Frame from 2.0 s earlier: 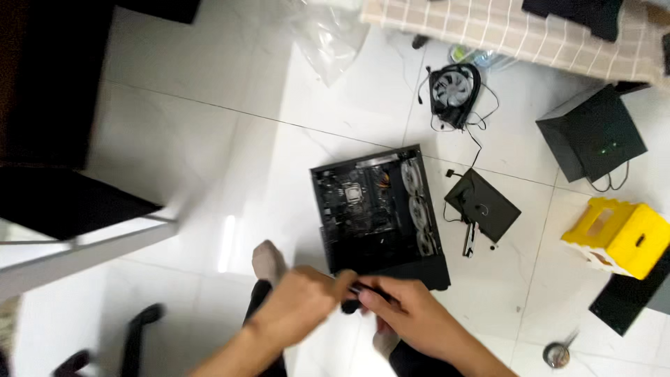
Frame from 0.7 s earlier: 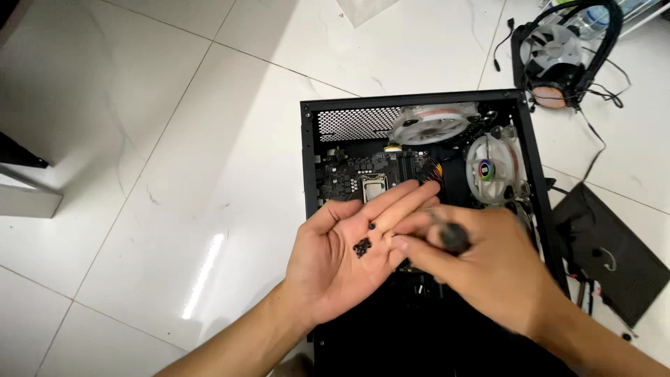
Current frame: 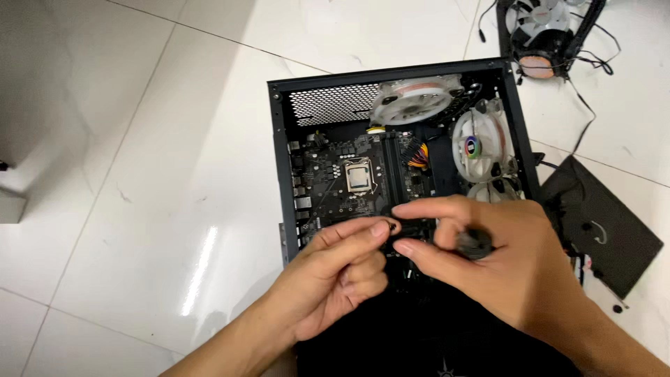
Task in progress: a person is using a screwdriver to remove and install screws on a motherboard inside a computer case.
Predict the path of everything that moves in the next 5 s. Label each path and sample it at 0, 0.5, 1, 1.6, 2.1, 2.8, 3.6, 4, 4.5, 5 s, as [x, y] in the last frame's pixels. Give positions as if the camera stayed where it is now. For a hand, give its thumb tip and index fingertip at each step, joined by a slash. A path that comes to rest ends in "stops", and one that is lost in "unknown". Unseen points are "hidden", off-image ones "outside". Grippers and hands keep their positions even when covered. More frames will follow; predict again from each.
black-handled screwdriver: [472, 242] [439, 253] [465, 200] [421, 284] [408, 262] [453, 271] [408, 204] [397, 219] [387, 215] [384, 211]
bunch of small black screws: [334, 252] [333, 265] [333, 277] [358, 277] [371, 296] hidden hidden hidden hidden hidden
small black screw: [392, 224] [394, 244] hidden hidden hidden [414, 279] hidden hidden hidden hidden
left hand: [384, 231]/[393, 234] [386, 244]/[393, 245] [351, 265]/[365, 237] [360, 227]/[420, 224] [375, 249]/[417, 243] [409, 275]/[390, 286] [354, 287]/[369, 295] [361, 252]/[353, 221] [358, 237]/[350, 215] [359, 240]/[357, 223]
right hand: [402, 245]/[399, 219] [402, 256]/[396, 240] [433, 214]/[433, 218] [383, 295]/[376, 261] [384, 282]/[377, 286] [417, 291]/[419, 298] [396, 216]/[400, 218] [398, 222]/[394, 223] [392, 220]/[399, 225] [387, 219]/[402, 225]

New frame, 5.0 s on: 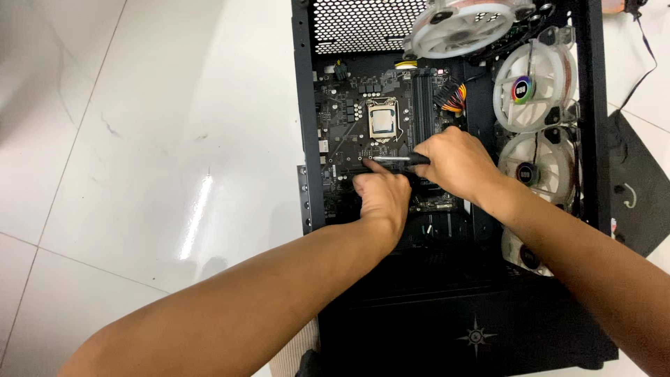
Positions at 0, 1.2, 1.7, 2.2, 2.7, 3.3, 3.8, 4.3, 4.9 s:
black-handled screwdriver: [415, 159] [438, 163] [433, 165] [418, 159] [417, 155] [418, 157] [422, 161] [421, 161] [658, 158]
left hand: [380, 191]/[377, 173] [376, 183]/[375, 172] [375, 185]/[377, 173] [375, 184]/[375, 170] [373, 183]/[376, 169] [373, 182]/[377, 169] [377, 182]/[380, 173] [384, 168]/[383, 172] [424, 126]/[508, 117]
right hand: [417, 168]/[434, 176] [451, 171]/[443, 164] [444, 176]/[444, 173] [428, 161]/[449, 165] [424, 159]/[435, 157] [437, 170]/[431, 168] [445, 169]/[440, 166] [428, 166]/[434, 172] [587, 171]/[577, 144]

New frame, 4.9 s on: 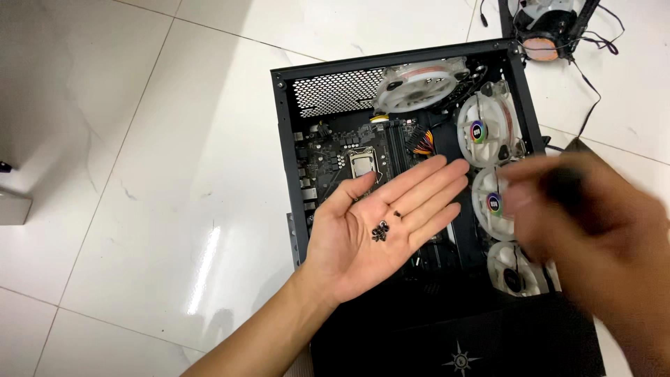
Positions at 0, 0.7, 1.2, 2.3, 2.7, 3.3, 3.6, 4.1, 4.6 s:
black-handled screwdriver: [561, 186] [435, 255] [434, 270] [418, 272] [482, 245] [498, 279] [522, 240] [507, 237] [488, 251]
bunch of small black screws: [380, 231] [384, 241] [376, 239] [385, 261] hidden hidden hidden hidden hidden
small black screw: hidden hidden hidden hidden [436, 233] [445, 258] [428, 247] [419, 241] [407, 239]
left hand: [376, 176]/[444, 163] [368, 179]/[438, 171] [356, 174]/[432, 164] [381, 198]/[444, 195] [424, 233]/[438, 240] [435, 256]/[449, 259] [419, 247]/[432, 251] [412, 242]/[419, 252] [401, 240]/[411, 243]
right hand: [513, 200]/[503, 179] [417, 257]/[398, 233] [404, 261]/[390, 238] [407, 274]/[394, 252] [449, 250]/[446, 230] [456, 277]/[448, 258] [547, 226]/[496, 228] [534, 233]/[502, 225] [493, 257]/[480, 241]

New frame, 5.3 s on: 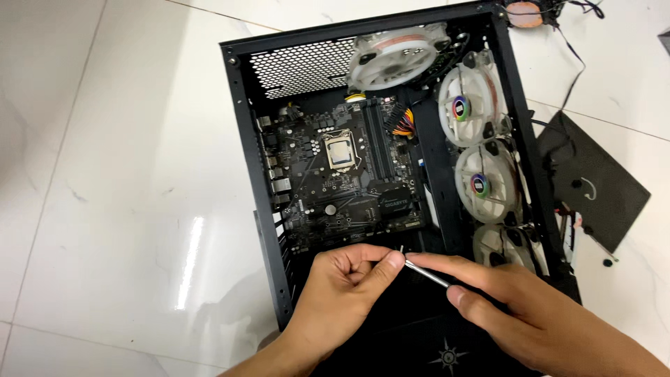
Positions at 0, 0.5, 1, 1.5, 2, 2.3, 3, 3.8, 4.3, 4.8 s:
black-handled screwdriver: [452, 287] [429, 246] [387, 121] [389, 112] [389, 104] [380, 103] [386, 114] [411, 115] [413, 118] [413, 121]
small black screw: [404, 261] [382, 223] hidden hidden hidden hidden hidden hidden hidden hidden
left hand: [397, 258]/[404, 266] [373, 228]/[389, 234] [349, 172]/[344, 148] [337, 141]/[330, 107] [333, 132]/[329, 116] [336, 124]/[334, 118] [362, 106]/[367, 122] [344, 107]/[341, 109] [345, 108]/[349, 107] [343, 117]/[349, 108]
right hand: [454, 291]/[404, 253] [435, 252]/[386, 222] [389, 125]/[377, 115] [392, 113]/[373, 100] [399, 105]/[376, 95] [387, 104]/[368, 97] [394, 115]/[371, 102] [411, 129]/[402, 114] [413, 134]/[402, 121] [413, 134]/[402, 121]

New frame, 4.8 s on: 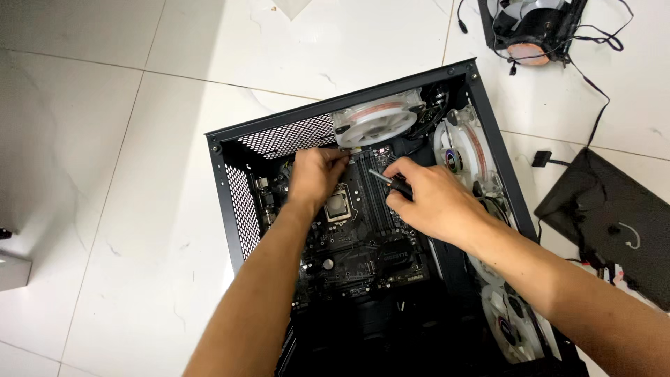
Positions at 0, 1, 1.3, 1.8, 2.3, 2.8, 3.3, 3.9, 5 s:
black-handled screwdriver: [397, 184] [397, 185] [399, 185] [395, 183] [373, 161] [365, 155] [364, 157] [362, 157] [357, 150]
right hand: [395, 199]/[388, 183] [397, 199]/[390, 182] [400, 199]/[392, 182] [398, 197]/[394, 173] [377, 171]/[366, 158] [369, 160]/[360, 153] [366, 159]/[360, 156] [368, 161]/[361, 161] [361, 150]/[358, 149]

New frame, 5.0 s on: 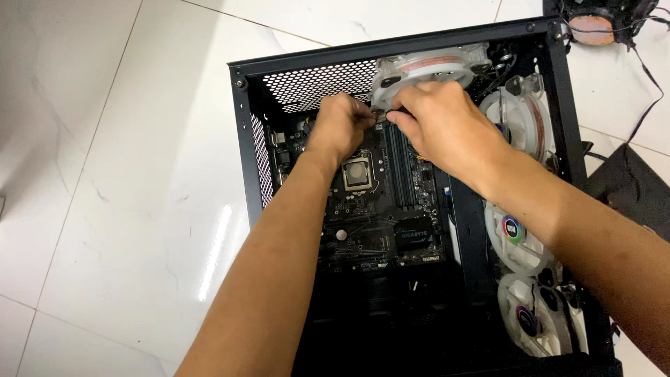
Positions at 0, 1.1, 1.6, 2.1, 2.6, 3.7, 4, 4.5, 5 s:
black-handled screwdriver: [396, 112] [376, 113] [379, 116] [389, 119] [388, 111] [382, 111] [389, 105] [382, 111] [390, 108]
right hand: [401, 113]/[396, 111] [372, 117]/[408, 119] [384, 122]/[401, 116] [381, 131]/[381, 97] [390, 107]/[396, 97] [389, 111]/[389, 104] [381, 108]/[404, 103] [404, 112]/[382, 94] [381, 112]/[399, 94]

